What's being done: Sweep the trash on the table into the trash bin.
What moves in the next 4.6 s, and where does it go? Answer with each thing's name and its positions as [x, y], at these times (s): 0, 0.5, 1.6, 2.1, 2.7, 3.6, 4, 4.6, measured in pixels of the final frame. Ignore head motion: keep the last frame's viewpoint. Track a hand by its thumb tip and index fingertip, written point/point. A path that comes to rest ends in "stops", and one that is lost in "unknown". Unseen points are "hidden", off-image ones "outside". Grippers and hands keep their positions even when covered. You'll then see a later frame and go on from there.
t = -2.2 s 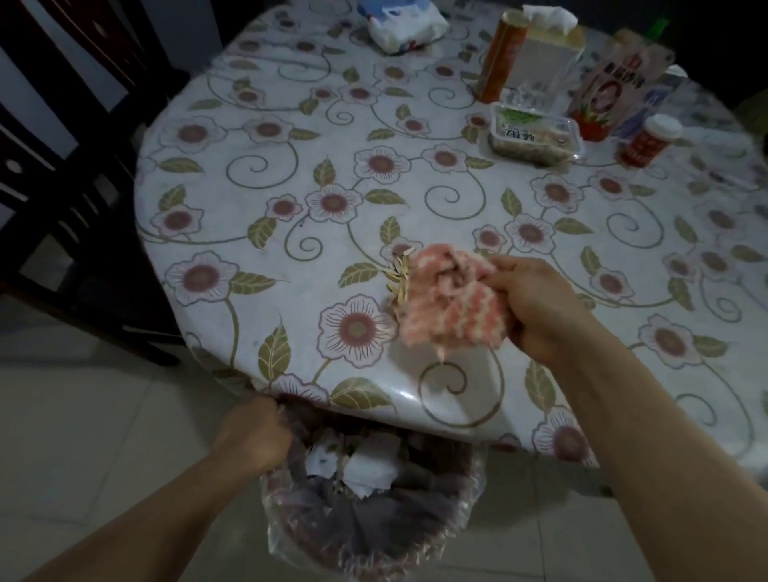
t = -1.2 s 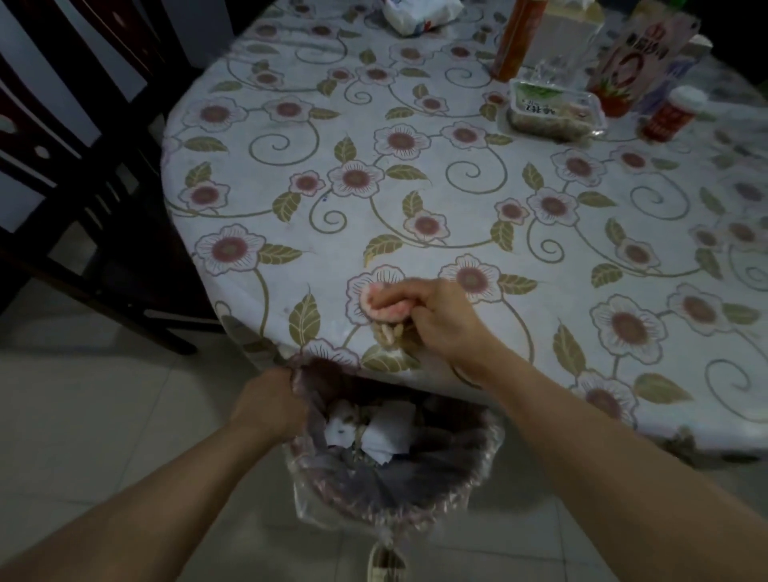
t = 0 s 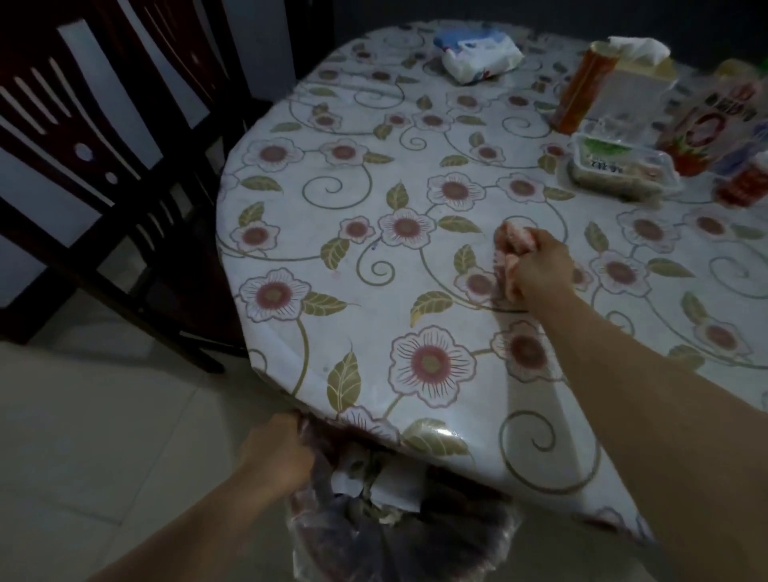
pink and white striped cloth: [512, 252] [367, 403] [348, 484] [533, 411] [318, 500] [245, 534] [249, 514] [266, 508]
round trash bin with plastic liner: [402, 510] [397, 514] [422, 538] [419, 533] [389, 535] [296, 549] [287, 530] [289, 521]
left hand: [310, 439]/[310, 436] [317, 457]/[307, 448] [315, 488]/[312, 470] [340, 481]/[331, 474] [289, 508]/[285, 490] [159, 556]/[158, 549] [182, 545]/[179, 546] [210, 535]/[210, 532]
right hand: [518, 261]/[512, 234] [386, 410]/[356, 396] [356, 499]/[365, 510] [580, 421]/[557, 364] [346, 517]/[336, 458] [263, 515]/[265, 528] [264, 487]/[263, 493] [273, 492]/[263, 504]

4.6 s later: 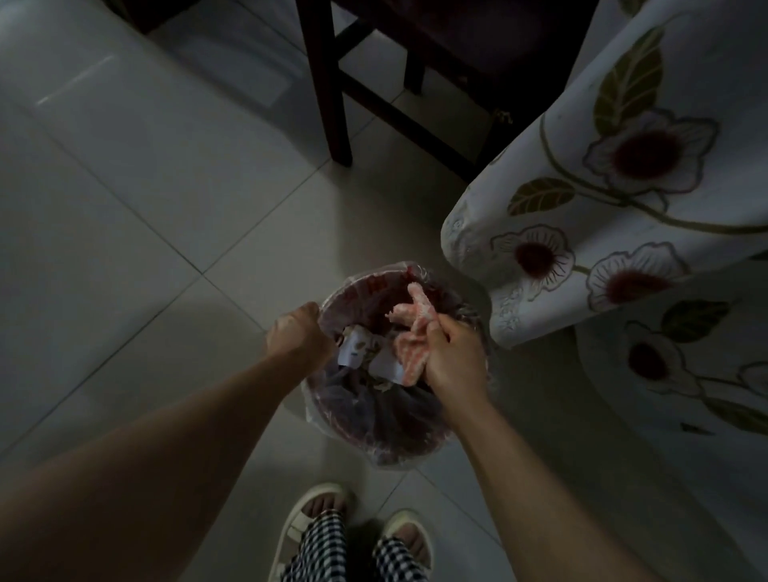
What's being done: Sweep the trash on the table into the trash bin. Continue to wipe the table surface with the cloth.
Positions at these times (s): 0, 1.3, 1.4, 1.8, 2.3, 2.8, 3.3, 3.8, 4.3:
pink and white striped cloth: [413, 332] [387, 345] [396, 351] [408, 352] hidden hidden hidden hidden hidden
left hand: [322, 328]/[321, 325] [353, 332]/[346, 317] [357, 335]/[356, 321] [421, 293]/[427, 242] unknown
right hand: [431, 317]/[408, 326] [422, 345]/[418, 344] [423, 346]/[417, 346] [448, 318]/[426, 325] unknown

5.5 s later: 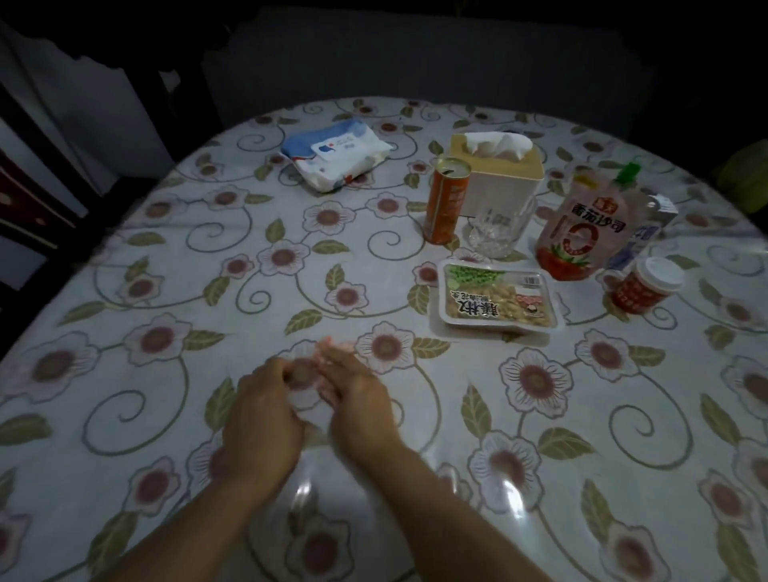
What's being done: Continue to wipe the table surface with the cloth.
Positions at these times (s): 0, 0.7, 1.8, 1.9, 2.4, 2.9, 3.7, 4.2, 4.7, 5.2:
pink and white striped cloth: [334, 358] [218, 317] [302, 208] [225, 207] [105, 287] [332, 353] [282, 490] [215, 542] [264, 501] outside
left hand: [291, 399]/[298, 369] [169, 366]/[179, 336] [164, 300]/[177, 285] [141, 305]/[157, 289] [57, 368]/[65, 343] [71, 511]/[82, 458] outside/[61, 552] outside outside outside
right hand: [331, 392]/[308, 355] [221, 343]/[198, 331] [298, 213]/[306, 200] [237, 231]/[230, 207] [111, 318]/[89, 311] [328, 389]/[315, 378] [310, 479]/[289, 451] outside/[166, 562] [276, 528]/[264, 503] outside

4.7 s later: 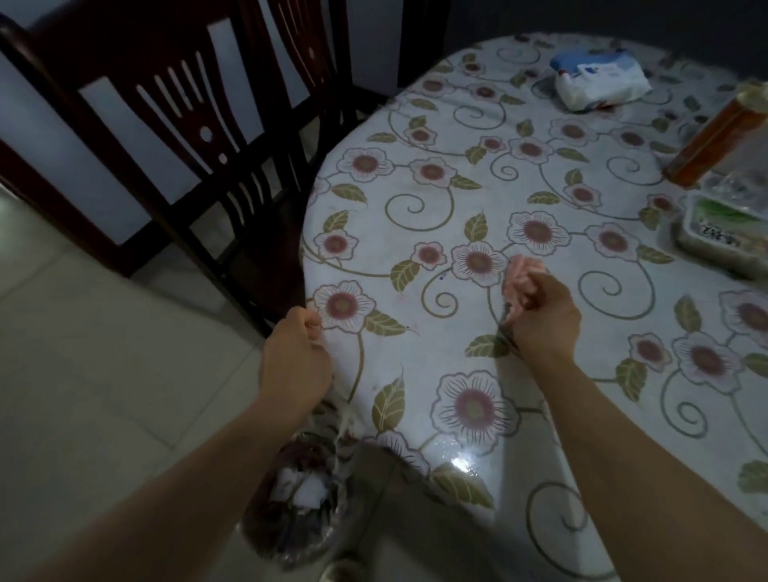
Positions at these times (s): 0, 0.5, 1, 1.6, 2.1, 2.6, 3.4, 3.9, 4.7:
pink and white striped cloth: [521, 286] [369, 339] [260, 458] [262, 480] [375, 350] [522, 418] outside [625, 530] outside
left hand: [310, 342]/[318, 320] [317, 365]/[323, 354] [240, 422]/[253, 408] [235, 449]/[244, 441] [313, 376]/[327, 361] [366, 373]/[371, 351] [585, 383]/[588, 357] [645, 432]/[640, 406] outside
right hand: [525, 305]/[517, 289] [383, 361]/[359, 342] [277, 470]/[262, 456] [272, 474]/[264, 470] [375, 349]/[389, 344] [502, 465]/[511, 420] outside [640, 533]/[622, 486] outside

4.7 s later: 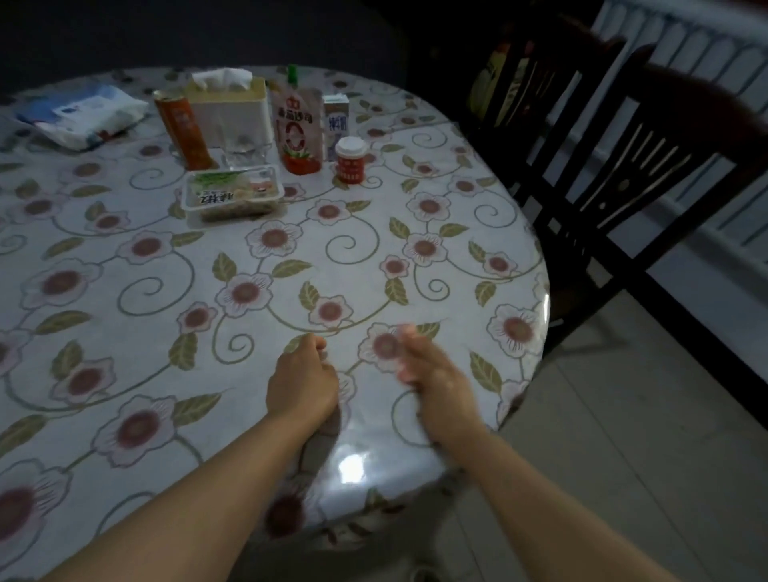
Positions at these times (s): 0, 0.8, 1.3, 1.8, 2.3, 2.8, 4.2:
pink and white striped cloth: [408, 350] [450, 226] [435, 198] [316, 241] [336, 227] [286, 291] [229, 304]
left hand: [320, 357]/[322, 339] [336, 258]/[334, 249] [298, 240]/[299, 227] [288, 249]/[288, 223] [333, 242]/[306, 219] [279, 246]/[269, 264] [135, 319]/[127, 292]
right hand: [405, 368]/[389, 347] [444, 238]/[436, 240] [429, 202]/[429, 192] [326, 240]/[311, 236] [335, 192]/[328, 214] [275, 258]/[273, 243] [340, 325]/[332, 308]

